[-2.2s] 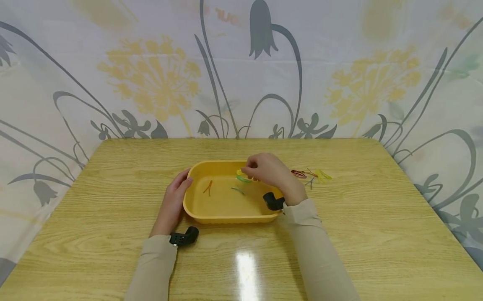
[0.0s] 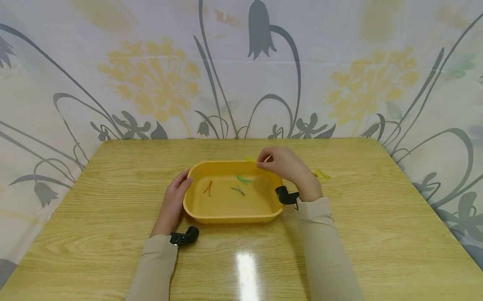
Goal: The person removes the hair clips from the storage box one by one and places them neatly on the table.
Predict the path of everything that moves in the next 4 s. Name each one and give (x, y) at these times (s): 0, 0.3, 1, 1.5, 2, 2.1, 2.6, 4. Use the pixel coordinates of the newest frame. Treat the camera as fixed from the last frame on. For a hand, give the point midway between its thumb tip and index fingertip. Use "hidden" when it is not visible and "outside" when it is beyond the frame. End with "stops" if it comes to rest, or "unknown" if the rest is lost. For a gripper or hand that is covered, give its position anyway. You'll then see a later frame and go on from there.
yellow hair clip: (251, 161) (255, 159) (260, 158) (270, 156) (279, 154) (279, 154) (284, 158) (287, 167)
right hand: (259, 165) (262, 164) (269, 161) (277, 159) (287, 157) (287, 157) (291, 161) (293, 166)

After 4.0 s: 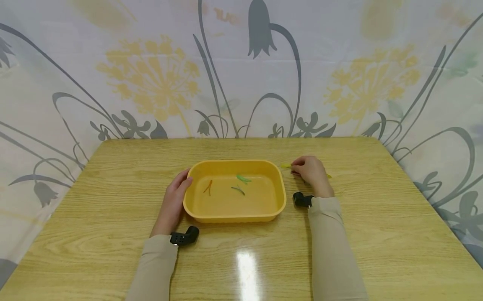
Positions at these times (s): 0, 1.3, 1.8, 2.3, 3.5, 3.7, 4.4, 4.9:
right hand: (294, 165) (283, 163) (278, 159) (268, 159) (257, 160) (255, 162) (240, 174) (238, 183)

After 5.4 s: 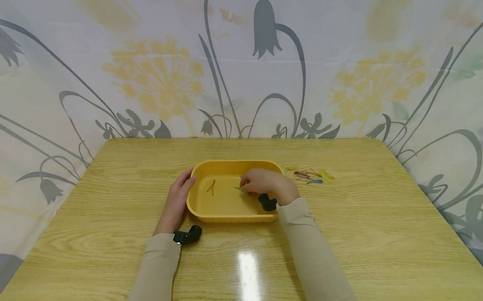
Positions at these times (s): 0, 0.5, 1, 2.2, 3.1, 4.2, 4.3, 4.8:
light blue hair clip: (241, 190) (244, 194) (247, 196) (256, 171) (271, 161) (286, 156) (287, 156) (292, 157)
right hand: (243, 190) (248, 196) (249, 194) (254, 167) (269, 156) (288, 152) (289, 153) (295, 157)

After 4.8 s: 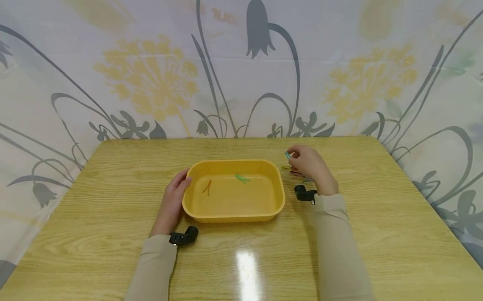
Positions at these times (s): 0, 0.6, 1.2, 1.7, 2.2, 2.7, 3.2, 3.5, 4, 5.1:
light blue hair clip: (288, 156) (289, 158) (295, 161) (298, 163) (304, 164) (304, 166) stops
right hand: (290, 156) (294, 157) (298, 159) (301, 159) (307, 160) (307, 160) (305, 163) (305, 163) (306, 157) (288, 155)

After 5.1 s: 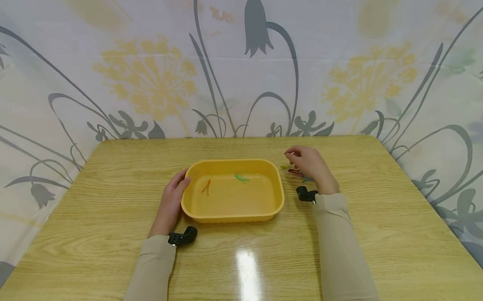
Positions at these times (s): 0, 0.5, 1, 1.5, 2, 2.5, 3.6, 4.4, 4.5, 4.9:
right hand: (287, 155) (281, 162) (276, 161) (266, 156) (258, 155) (248, 160) (242, 177) (243, 185) stops

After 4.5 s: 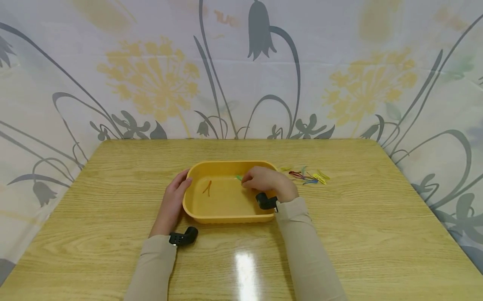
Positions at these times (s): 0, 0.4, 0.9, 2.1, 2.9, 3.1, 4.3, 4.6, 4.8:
green hair clip: (241, 179) (240, 183) (241, 185) (243, 177) (247, 171) (251, 170) (284, 159) (292, 158) (295, 156)
right hand: (245, 186) (245, 183) (247, 180) (249, 173) (253, 168) (258, 168) (289, 156) (298, 154) (302, 154)

